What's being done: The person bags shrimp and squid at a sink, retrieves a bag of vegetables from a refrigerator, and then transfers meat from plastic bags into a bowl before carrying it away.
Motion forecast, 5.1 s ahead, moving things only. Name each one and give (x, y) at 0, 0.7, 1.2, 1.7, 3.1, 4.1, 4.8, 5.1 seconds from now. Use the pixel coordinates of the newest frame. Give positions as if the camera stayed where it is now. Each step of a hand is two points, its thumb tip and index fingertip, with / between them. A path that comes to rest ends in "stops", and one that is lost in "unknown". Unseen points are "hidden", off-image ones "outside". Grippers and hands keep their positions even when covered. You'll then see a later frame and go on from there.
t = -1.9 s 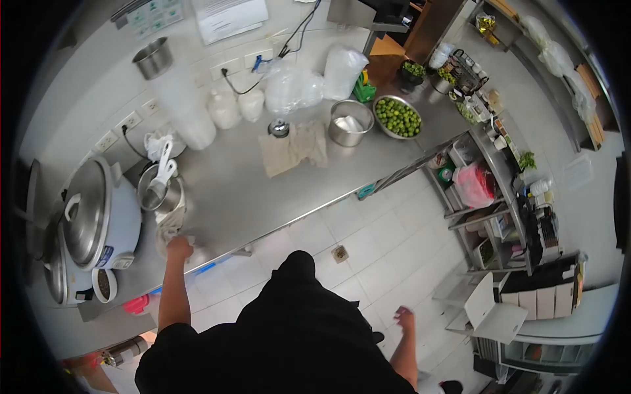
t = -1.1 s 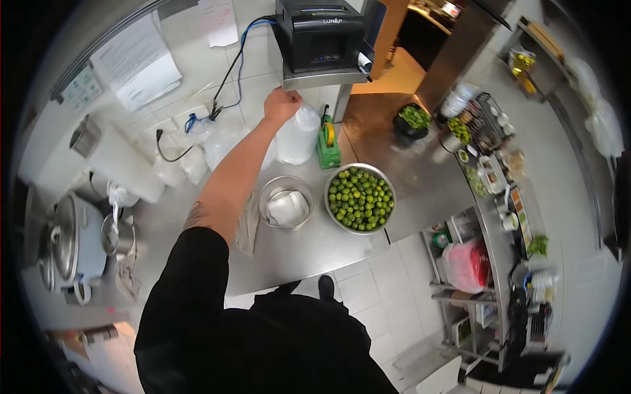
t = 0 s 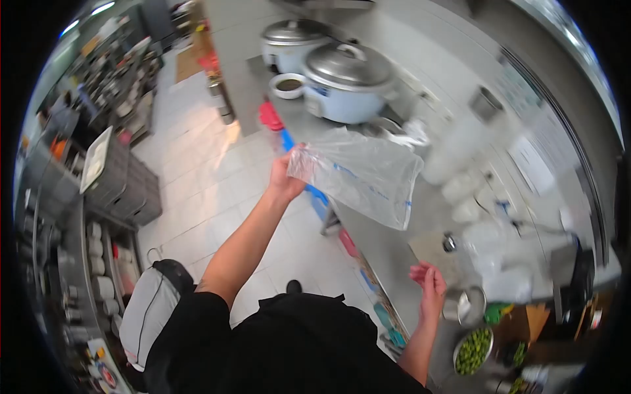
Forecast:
clear plastic bag: (360, 175) (188, 102) (149, 95) (152, 68) (166, 31) (193, 14) (203, 9) (206, 7)
left hand: (298, 148)/(305, 144) (153, 117)/(160, 118) (134, 118)/(135, 116) (138, 83)/(142, 83) (162, 30)/(163, 29) (190, 15)/(190, 16) (201, 9)/(201, 9) (204, 6)/(204, 7)
right hand: (431, 269)/(420, 264) (213, 102)/(214, 103) (165, 78)/(166, 77) (162, 54)/(162, 55) (170, 29)/(173, 29) (200, 11)/(198, 11) (228, 6)/(230, 6) (226, 7)/(228, 7)

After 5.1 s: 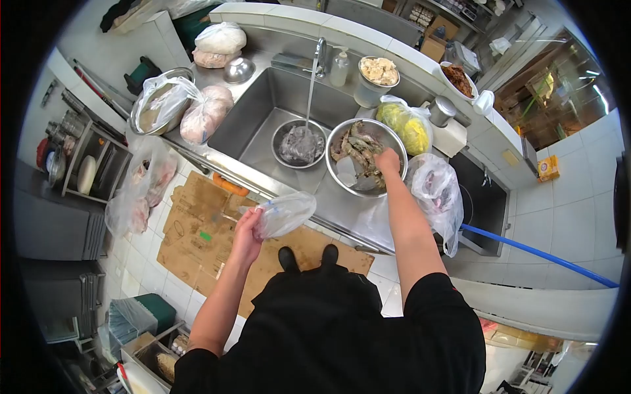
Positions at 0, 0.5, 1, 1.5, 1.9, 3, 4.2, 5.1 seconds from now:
clear plastic bag: (285, 214) (333, 214) (329, 211) (331, 201) (342, 202) (362, 198) (357, 204) (354, 200)
raw shrimp: (376, 156) (410, 143) (340, 214) (342, 204) (342, 199) hidden hidden hidden
raw shrimp: hidden hidden hidden hidden hidden (403, 168) (347, 198) hidden
left hand: (257, 209)/(261, 212) (306, 202)/(311, 204) (322, 196)/(326, 198) (319, 178)/(330, 185) (326, 194)/(327, 190) (344, 184)/(347, 185) (338, 182)/(342, 180) (333, 185)/(334, 187)
right hand: (375, 156)/(384, 152) (416, 144)/(411, 140) (344, 209)/(333, 203) (339, 199)/(341, 196) (364, 210)/(358, 198) (411, 165)/(410, 163) (354, 205)/(348, 194) (368, 142)/(377, 139)

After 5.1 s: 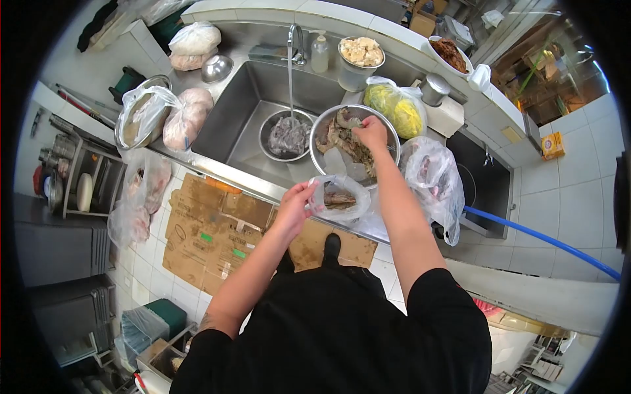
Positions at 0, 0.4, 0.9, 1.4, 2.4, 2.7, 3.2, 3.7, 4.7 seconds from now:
raw shrimp: (347, 120) (366, 164) hidden hidden hidden hidden hidden hidden hidden
raw shrimp: hidden hidden (341, 120) (364, 127) hidden hidden hidden hidden hidden
raw shrimp: hidden hidden hidden hidden hidden hidden (372, 161) (355, 177) hidden
left hand: (315, 185)/(316, 186) (320, 174)/(326, 172) (319, 177)/(323, 180) (317, 176)/(323, 174) (312, 177)/(319, 172) (310, 179)/(315, 174) (312, 174)/(319, 172) stops
right hand: (355, 130)/(365, 126) (364, 170)/(371, 158) (342, 136)/(348, 133) (373, 125)/(369, 122) (354, 141)/(354, 137) (356, 152)/(353, 141) (371, 149)/(368, 150) (349, 188)/(348, 173) (381, 142)/(381, 135)

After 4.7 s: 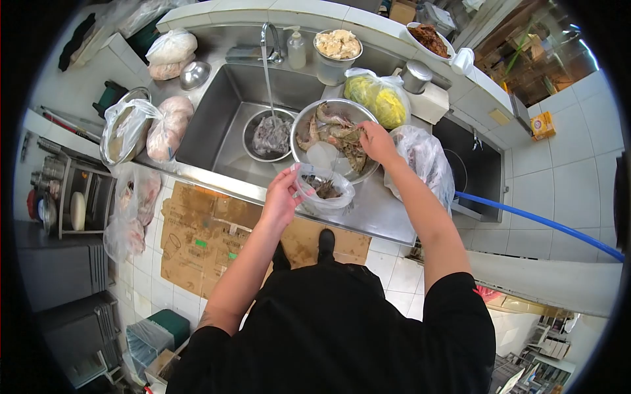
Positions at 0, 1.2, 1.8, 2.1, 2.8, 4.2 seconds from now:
raw shrimp: hidden (324, 113) (352, 124) (316, 181) hidden hidden
left hand: (293, 171)/(299, 166) (290, 177)/(297, 170) (297, 169)/(299, 165) (290, 168)/(296, 162) (294, 173)/(298, 165) (405, 326)/(419, 314)
right hand: (363, 135)/(362, 128) (329, 123)/(333, 115) (339, 137)/(342, 135) (327, 181)/(327, 174) (366, 143)/(373, 132) (303, 386)/(299, 384)

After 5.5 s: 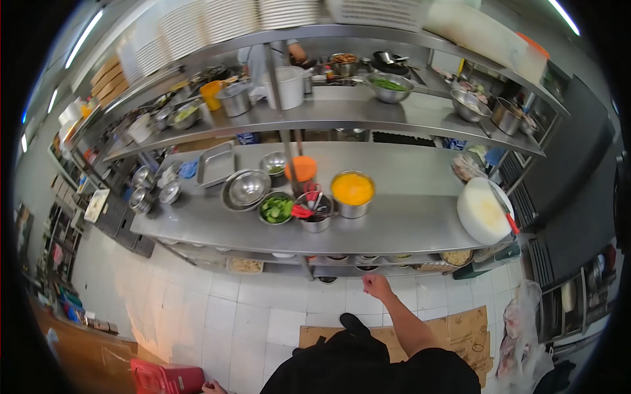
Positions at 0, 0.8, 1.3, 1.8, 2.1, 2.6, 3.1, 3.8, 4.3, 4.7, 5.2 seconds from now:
left hand: (215, 381)/(209, 384) (304, 388)/(292, 391) outside outside outside unknown
right hand: (364, 280)/(364, 283) (377, 258)/(379, 246) (354, 303)/(356, 291) outside unknown

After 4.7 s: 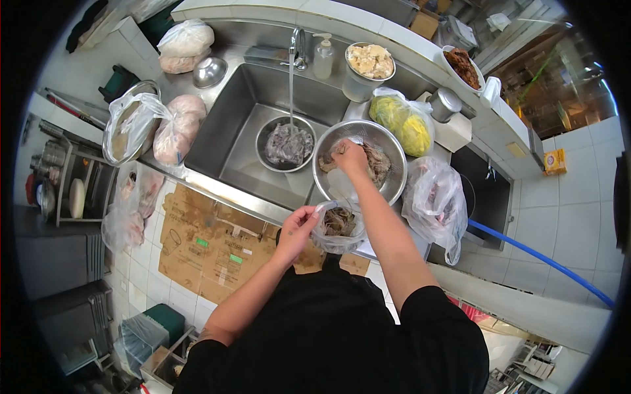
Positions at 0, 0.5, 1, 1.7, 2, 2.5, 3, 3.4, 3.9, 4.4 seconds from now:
raw shrimp: (330, 158) (383, 145) (344, 218) hidden hidden hidden hidden hidden hidden hidden
raw shrimp: hidden hidden hidden (371, 162) (381, 156) (376, 196) hidden hidden hidden hidden
raw shrimp: hidden hidden hidden hidden hidden hidden hidden hidden (363, 154) (337, 214)
left hand: (317, 214)/(322, 212) (324, 208)/(329, 206) (324, 203)/(329, 200) (322, 212)/(327, 209) (320, 208)/(326, 205) (320, 198)/(324, 196) (325, 211)/(330, 207) (322, 210)/(328, 207) (319, 207)/(326, 203) (322, 200)/(328, 194)
right hand: (333, 154)/(341, 147) (373, 144)/(379, 140) (358, 216)/(359, 215) (378, 166)/(377, 151) (386, 158)/(387, 151) (391, 199)/(385, 189) (380, 179)/(377, 175) (344, 156)/(351, 144) (367, 139)/(371, 130) (349, 229)/(346, 217)

